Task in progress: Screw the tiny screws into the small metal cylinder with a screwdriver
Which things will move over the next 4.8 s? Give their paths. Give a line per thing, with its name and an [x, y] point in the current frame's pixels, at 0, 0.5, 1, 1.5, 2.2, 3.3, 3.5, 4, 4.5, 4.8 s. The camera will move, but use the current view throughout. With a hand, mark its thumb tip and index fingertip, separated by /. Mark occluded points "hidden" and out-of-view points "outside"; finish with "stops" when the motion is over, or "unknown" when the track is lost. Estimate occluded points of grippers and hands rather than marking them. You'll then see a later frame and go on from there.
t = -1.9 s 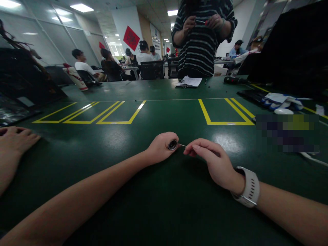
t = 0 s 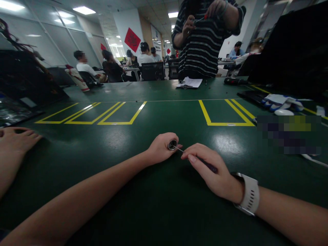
small metal cylinder socket: [172, 146] [173, 146] [173, 145] [173, 145] [172, 143] [170, 141] [170, 134] [170, 139] [173, 145] [172, 142]
purple-handled screwdriver: [197, 159] [197, 158] [199, 157] [196, 154] [197, 151] [202, 150] [200, 150] [196, 152] [197, 149] [193, 145]
left hand: [181, 147]/[175, 147] [180, 146]/[175, 148] [179, 144]/[175, 146] [178, 144]/[175, 146] [175, 142]/[173, 143] [178, 143]/[174, 142] [172, 139]/[175, 133] [178, 142]/[174, 141] [176, 144]/[176, 146] [178, 143]/[174, 144]
right hand: [190, 157]/[181, 160] [188, 155]/[182, 162] [189, 153]/[183, 159] [187, 152]/[180, 156] [192, 147]/[187, 156] [197, 145]/[192, 154] [193, 148]/[190, 150] [187, 151]/[185, 153] [190, 150]/[188, 155] [195, 142]/[193, 147]

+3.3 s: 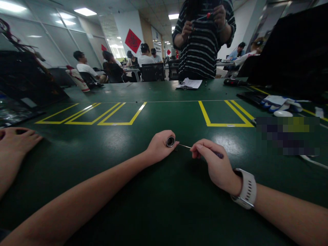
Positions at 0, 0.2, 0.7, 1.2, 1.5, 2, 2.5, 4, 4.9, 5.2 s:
small metal cylinder socket: [170, 141] [170, 134] [170, 139] [172, 145] [171, 143] [172, 145] [172, 143] [171, 142] [170, 139] [166, 136]
purple-handled screwdriver: [201, 150] [199, 151] [195, 152] [197, 150] [192, 145] [193, 147] [195, 151] [194, 146] [192, 145] [192, 150]
left hand: [177, 144]/[174, 142] [172, 140]/[174, 134] [177, 143]/[174, 142] [176, 145]/[175, 146] [177, 143]/[174, 145] [173, 144]/[175, 146] [174, 142]/[173, 144] [173, 142]/[173, 144] [171, 139]/[171, 141] [169, 138]/[168, 138]
right hand: [196, 145]/[192, 154] [192, 149]/[189, 150] [187, 151]/[184, 154] [189, 150]/[187, 155] [194, 143]/[192, 147] [191, 145]/[189, 149] [187, 152]/[183, 155] [192, 144]/[188, 148] [192, 143]/[189, 148] [190, 147]/[191, 155]

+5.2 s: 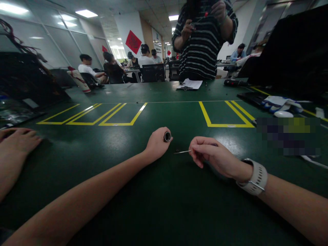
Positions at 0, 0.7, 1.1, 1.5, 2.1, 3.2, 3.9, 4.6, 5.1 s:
small metal cylinder socket: [167, 137] [162, 132] [167, 133] [165, 134] [170, 140] stops
purple-handled screwdriver: [194, 150] [188, 143] [193, 134] [194, 140] [198, 149] [194, 153] [194, 146] [194, 146] [191, 146]
left hand: [170, 138]/[169, 138] [168, 134]/[165, 133] [168, 137]/[170, 132] [171, 137]/[168, 131] [177, 143]/[173, 142] [179, 145]/[175, 145] [179, 145]/[172, 146] [179, 143]/[172, 144] [175, 141]/[172, 144]
right hand: [191, 147]/[193, 155] [194, 140]/[191, 144] [195, 134]/[193, 136] [190, 140]/[185, 139] [190, 149]/[184, 150] [187, 156]/[181, 157] [191, 146]/[184, 149] [190, 146]/[183, 149] [192, 144]/[186, 148]

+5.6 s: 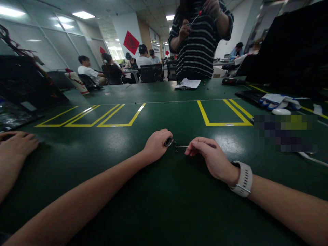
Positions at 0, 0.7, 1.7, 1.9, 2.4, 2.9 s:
small metal cylinder socket: [168, 141] [156, 128] [148, 123] [151, 124] [152, 124] [161, 132]
purple-handled screwdriver: [195, 146] [184, 140] [142, 232] [145, 230] [180, 180] [190, 168]
left hand: [170, 141]/[170, 143] [161, 129]/[158, 127] [155, 121]/[150, 122] [158, 122]/[153, 123] [159, 123]/[155, 123] [169, 134]/[165, 131]
right hand: [192, 142]/[188, 151] [178, 143]/[176, 137] outside outside [178, 191]/[169, 190] [183, 172]/[175, 173]

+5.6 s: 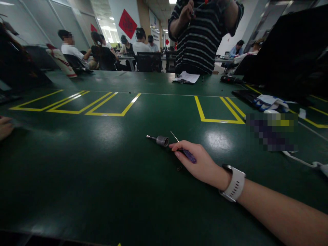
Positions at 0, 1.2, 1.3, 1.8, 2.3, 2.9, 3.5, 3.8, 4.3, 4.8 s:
small metal cylinder socket: [160, 141] [160, 141] [160, 141] [161, 140] [162, 143] [162, 143] [164, 146] [165, 149] stops
purple-handled screwdriver: [186, 150] [188, 147] [190, 145] [202, 133] [195, 144] [191, 157] [192, 173] [189, 176] [188, 179] [185, 186]
right hand: [177, 154]/[171, 151] [179, 151]/[173, 148] [181, 148]/[175, 146] [191, 125]/[187, 136] [184, 134]/[190, 152] [175, 150]/[181, 165] [178, 165]/[176, 173] [173, 166]/[175, 173] [171, 168]/[174, 176] [167, 173]/[174, 178]

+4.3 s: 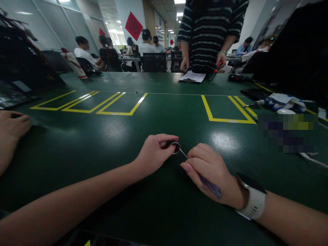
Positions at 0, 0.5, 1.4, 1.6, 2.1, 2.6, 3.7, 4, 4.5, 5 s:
small metal cylinder socket: [174, 148] [175, 149] [175, 147] [176, 147] [176, 144] [178, 148] [175, 148] [174, 141] [176, 141] [179, 145]
purple-handled screwdriver: [201, 177] [198, 183] [207, 148] [209, 149] [216, 169] [204, 181] [217, 166] [208, 148] [209, 162] [211, 173]
left hand: [178, 148]/[181, 140] [177, 148]/[181, 140] [178, 145]/[180, 138] [179, 145]/[180, 138] [178, 147]/[179, 136] [181, 150]/[181, 139] [180, 148]/[180, 140] [178, 145]/[176, 134] [178, 143]/[178, 133] [181, 146]/[181, 137]
right hand: [184, 165]/[186, 173] [180, 169]/[186, 175] [194, 137]/[208, 156] [193, 139]/[205, 159] [201, 155]/[202, 173] [183, 171]/[190, 179] [195, 152]/[201, 173] [193, 138]/[208, 158] [190, 152]/[201, 172] [193, 163]/[193, 172]

